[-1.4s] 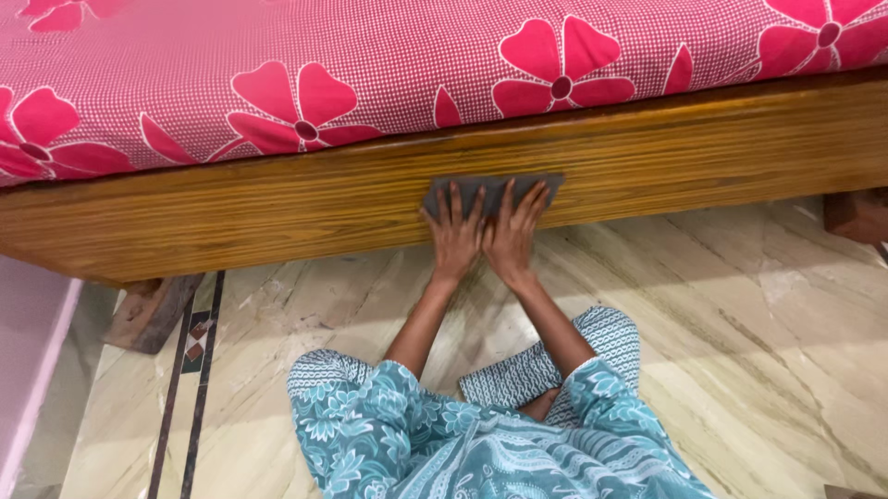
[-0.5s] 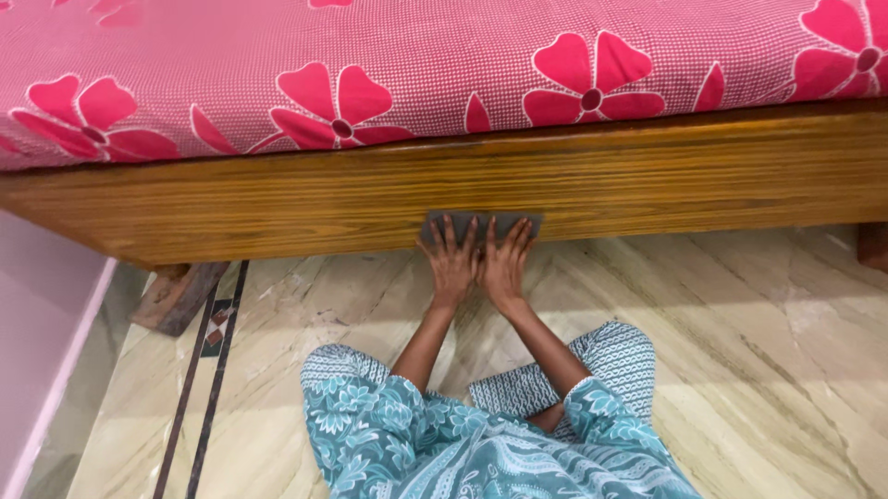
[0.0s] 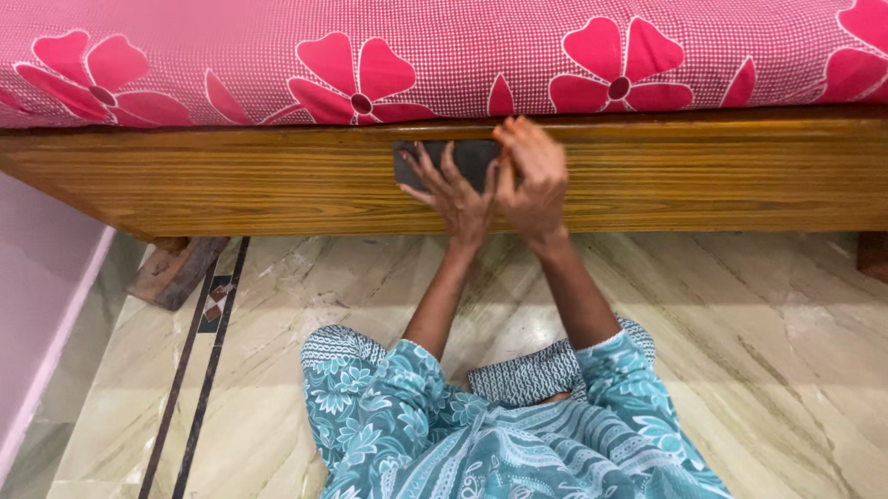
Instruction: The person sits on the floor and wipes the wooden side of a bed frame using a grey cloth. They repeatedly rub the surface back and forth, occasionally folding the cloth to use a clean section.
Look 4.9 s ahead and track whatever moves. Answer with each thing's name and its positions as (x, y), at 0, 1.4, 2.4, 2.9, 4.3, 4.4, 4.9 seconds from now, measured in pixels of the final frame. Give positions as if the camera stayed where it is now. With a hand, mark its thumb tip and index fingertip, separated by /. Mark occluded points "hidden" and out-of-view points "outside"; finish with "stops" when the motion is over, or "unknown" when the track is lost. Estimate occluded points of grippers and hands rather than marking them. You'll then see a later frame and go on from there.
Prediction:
grey cloth: (455, 162) (435, 168) (331, 161) (415, 215) (433, 181) (397, 182) (161, 165)
left hand: (494, 161)/(445, 140) (482, 170)/(425, 147) (366, 151)/(297, 146) (455, 229)/(437, 203) (471, 204)/(457, 168) (443, 200)/(414, 165) (183, 151)/(101, 153)
right hand: (507, 152)/(499, 129) (518, 126)/(517, 111) (515, 134)/(516, 114) (518, 140)/(516, 118) (518, 146)/(518, 124) (521, 148)/(520, 126) (539, 153)/(541, 134)

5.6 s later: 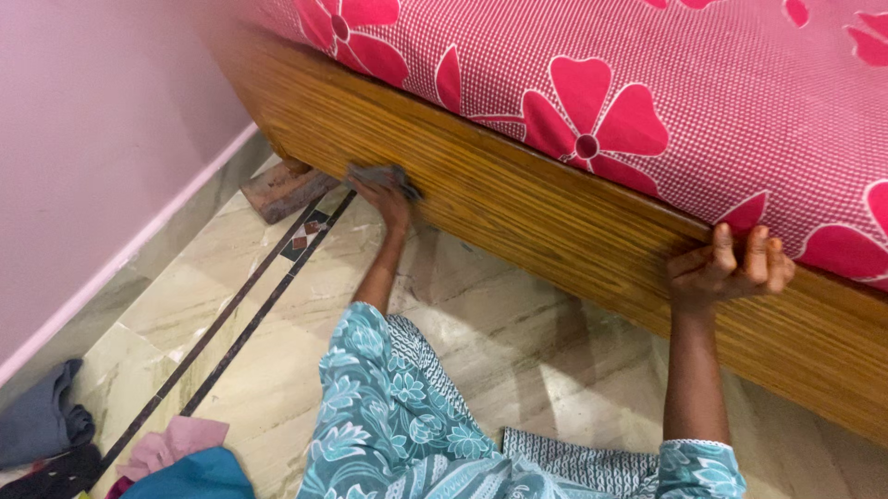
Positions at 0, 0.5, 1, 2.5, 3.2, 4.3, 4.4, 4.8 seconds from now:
grey cloth: (382, 179) (386, 115) (244, 59) (618, 196) (448, 157) (633, 243) (649, 237) (597, 270)
left hand: (387, 171)/(349, 170) (406, 110)/(351, 100) (237, 36)/(213, 34) (642, 227)/(665, 197) (471, 150)/(420, 140) (627, 269)/(626, 219) (635, 260)/(640, 214) (582, 291)/(587, 255)
right hand: (710, 246)/(721, 230) (717, 250)/(729, 234) (714, 251)/(725, 235) (713, 228)/(725, 208) (705, 225)/(709, 209) (642, 270)/(667, 250) (656, 262)/(685, 239) (592, 291)/(613, 262)

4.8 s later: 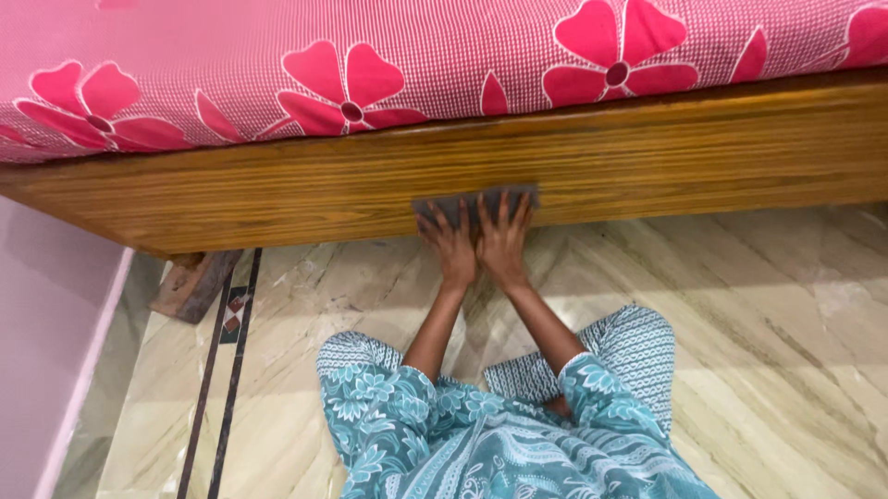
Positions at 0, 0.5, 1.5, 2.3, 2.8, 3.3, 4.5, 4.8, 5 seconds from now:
grey cloth: (476, 208) (496, 175) (511, 166) (483, 203) (443, 211) (370, 155) (278, 197) (307, 235) (214, 190)
left hand: (478, 231)/(462, 201) (493, 197)/(479, 165) (509, 189)/(499, 157) (484, 221)/(470, 191) (447, 226)/(433, 199) (374, 171)/(350, 145) (284, 206)/(248, 193) (308, 238)/(273, 226) (223, 198)/(179, 187)
right hand: (483, 227)/(480, 195) (493, 199)/(503, 170) (509, 190)/(518, 161) (477, 228)/(487, 198) (448, 233)/(446, 206) (384, 186)/(372, 155) (305, 234)/(282, 204) (329, 269)/(310, 242) (258, 228)/(225, 199)

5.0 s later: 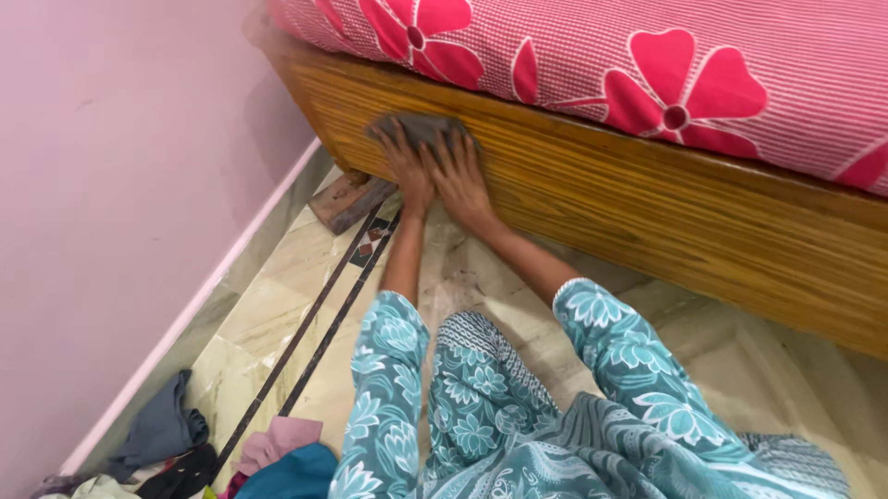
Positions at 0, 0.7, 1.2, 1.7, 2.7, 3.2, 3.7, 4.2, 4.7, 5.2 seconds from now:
grey cloth: (420, 133) (399, 178) (593, 227) (703, 229) (779, 301) outside (870, 336) outside outside outside
left hand: (423, 143)/(393, 120) (410, 180)/(376, 161) (595, 246)/(583, 213) (697, 251)/(694, 213) (758, 327)/(771, 291) (869, 325)/outside (860, 231)/outside (862, 233)/outside (865, 237)/outside (874, 241)/outside
right hand: (439, 182)/(428, 145) (430, 219)/(411, 192) (588, 262)/(607, 236) (693, 248)/(730, 224) (764, 304)/(844, 301) outside (849, 316)/outside outside (881, 310)/outside outside

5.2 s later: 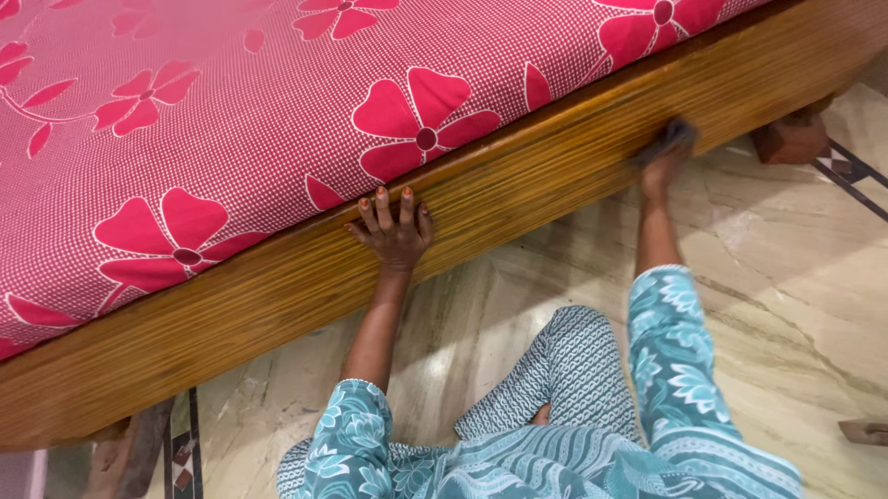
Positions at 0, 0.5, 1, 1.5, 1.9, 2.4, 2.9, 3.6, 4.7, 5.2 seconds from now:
grey cloth: (669, 141) (586, 145) (601, 123) (522, 136) (447, 173) (659, 69) (800, 49) (653, 134) (592, 179) (430, 193)
right hand: (669, 125)/(691, 104) (565, 136)/(622, 115) (621, 119)/(630, 124) (497, 140)/(509, 124) (420, 190)/(418, 171) (634, 81)/(648, 53) (778, 10)/outside (637, 116)/(677, 101) (569, 165)/(610, 146) (400, 229)/(415, 203)

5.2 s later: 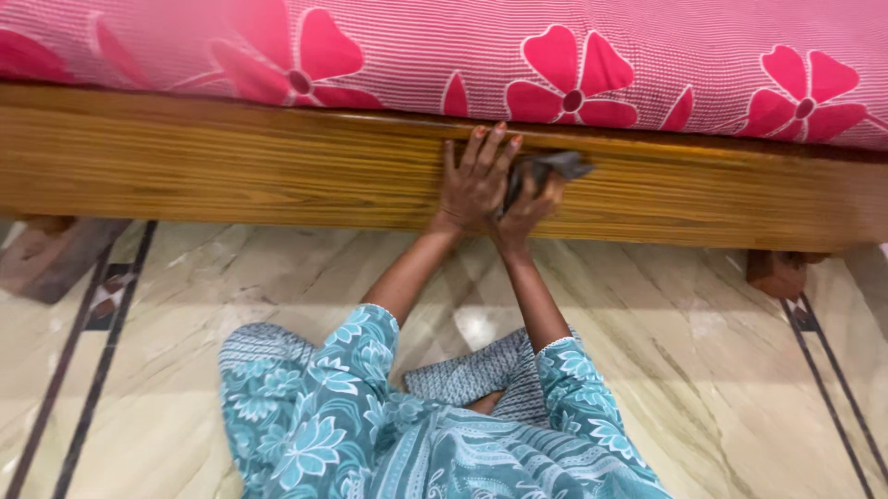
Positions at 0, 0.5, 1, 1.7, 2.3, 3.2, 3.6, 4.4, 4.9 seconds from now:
grey cloth: (547, 169) (502, 302) (497, 325) (496, 319) (516, 341) (507, 357) (490, 368) (430, 365) (428, 366)
left hand: (504, 164)/(517, 136) (398, 371)/(395, 355) (438, 365)/(434, 358) (459, 409)/(469, 402) (498, 432)/(499, 396) (378, 378)/(376, 379) (370, 399)/(365, 379) (415, 345)/(418, 341) (417, 353)/(408, 332)
right hand: (496, 188)/(530, 171) (519, 282)/(524, 281) (518, 310)/(526, 317) (521, 312)/(527, 315) (545, 342)/(555, 344) (532, 345)/(529, 331) (509, 346)/(504, 341) (469, 370)/(465, 352) (465, 367)/(469, 361)

